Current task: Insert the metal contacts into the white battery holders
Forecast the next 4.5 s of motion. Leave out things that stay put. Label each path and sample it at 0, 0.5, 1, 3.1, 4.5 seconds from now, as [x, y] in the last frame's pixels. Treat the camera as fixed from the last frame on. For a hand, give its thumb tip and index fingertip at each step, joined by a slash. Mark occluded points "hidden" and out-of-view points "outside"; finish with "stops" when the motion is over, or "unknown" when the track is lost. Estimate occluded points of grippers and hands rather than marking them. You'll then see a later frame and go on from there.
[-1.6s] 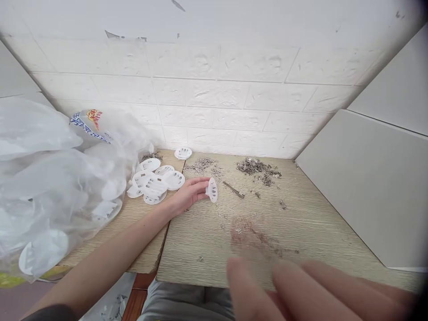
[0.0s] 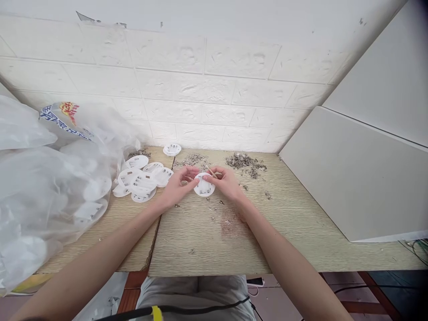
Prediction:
white round battery holder: [204, 185] [202, 189] [202, 191] [283, 182] [287, 187]
white round battery holder: [163, 177] [163, 177] [163, 177] [167, 177] [197, 175]
thin wooden stick: [212, 173] [206, 176] [204, 177] [284, 162] [222, 175]
left hand: [200, 178]/[200, 172] [198, 183]/[198, 182] [199, 184]/[196, 179] [168, 171]/[169, 168] [194, 173]/[194, 171]
right hand: [203, 176]/[207, 178] [200, 179]/[203, 182] [199, 179]/[204, 183] [278, 169]/[275, 168] [208, 174]/[206, 172]

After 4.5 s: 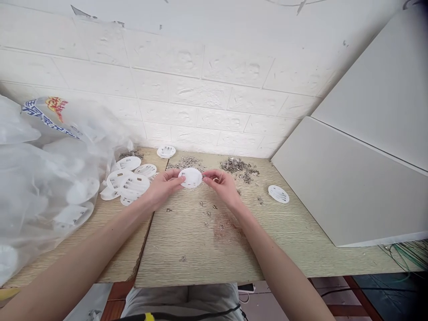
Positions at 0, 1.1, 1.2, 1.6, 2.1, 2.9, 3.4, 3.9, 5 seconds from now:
white round battery holder: [191, 178] [197, 186] [197, 187] [198, 187] [197, 187] [194, 185] [186, 182] [186, 188] [185, 192]
thin wooden stick: [216, 179] [215, 180] [214, 182] [215, 181] [216, 179] hidden hidden hidden [204, 196]
left hand: [188, 176]/[188, 175] [199, 194]/[204, 180] [198, 195]/[204, 180] [199, 196]/[204, 178] [199, 193]/[205, 180] [197, 193]/[201, 177] [195, 186]/[192, 184] [191, 187]/[191, 188] [188, 188]/[191, 191]
right hand: [202, 178]/[200, 175] [203, 180]/[198, 179] [202, 181]/[198, 180] [202, 181]/[200, 181] [202, 180]/[205, 186] [205, 175]/[206, 178] [200, 179]/[198, 179] [193, 185]/[192, 187] [194, 193]/[192, 196]

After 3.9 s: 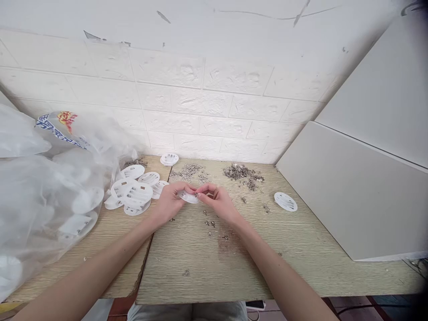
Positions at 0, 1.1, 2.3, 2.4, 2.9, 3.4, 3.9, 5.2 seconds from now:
white round battery holder: [189, 197] [188, 201] [188, 199] [189, 199] [190, 193] [193, 200] [195, 203] [195, 205]
thin wooden stick: hidden [207, 205] [207, 204] [207, 204] [209, 203] [211, 201] [207, 201] [206, 188]
left hand: [194, 195]/[194, 197] [191, 197]/[194, 200] [191, 198]/[197, 199] [191, 197]/[198, 198] [192, 194]/[196, 194] [198, 196]/[202, 189] [200, 193]/[200, 198] [199, 191]/[201, 200]
right hand: [196, 194]/[195, 195] [197, 201]/[196, 205] [198, 201]/[197, 204] [198, 201]/[197, 203] [202, 190]/[203, 191] [203, 191]/[200, 194] [201, 194]/[199, 196] [198, 195]/[200, 198]

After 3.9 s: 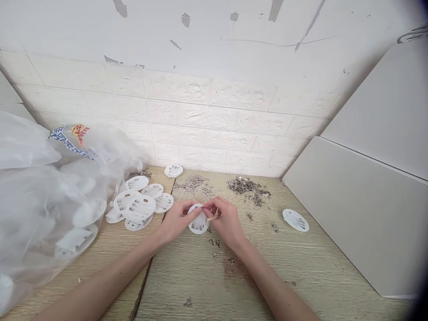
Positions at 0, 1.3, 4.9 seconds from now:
thin wooden stick: [212, 218] [211, 203] hidden

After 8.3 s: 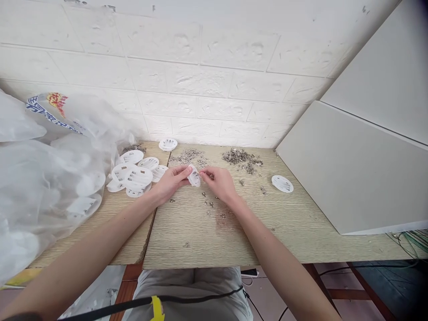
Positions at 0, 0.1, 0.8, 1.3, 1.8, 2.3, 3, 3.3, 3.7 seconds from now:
left hand: [194, 167]/[198, 172] [194, 166]/[198, 172] [194, 170]/[198, 175] [192, 166]/[195, 172] [193, 167]/[194, 173] [193, 167]/[194, 174] [197, 172]/[194, 174] [200, 176]/[197, 176] [194, 167]/[192, 175]
right hand: [201, 174]/[198, 176] [201, 174]/[199, 178] [200, 178]/[201, 184] [202, 178]/[200, 183] [201, 177]/[200, 183] [201, 177]/[201, 184] [201, 179]/[201, 185] [199, 180]/[200, 187] [202, 177]/[204, 184]

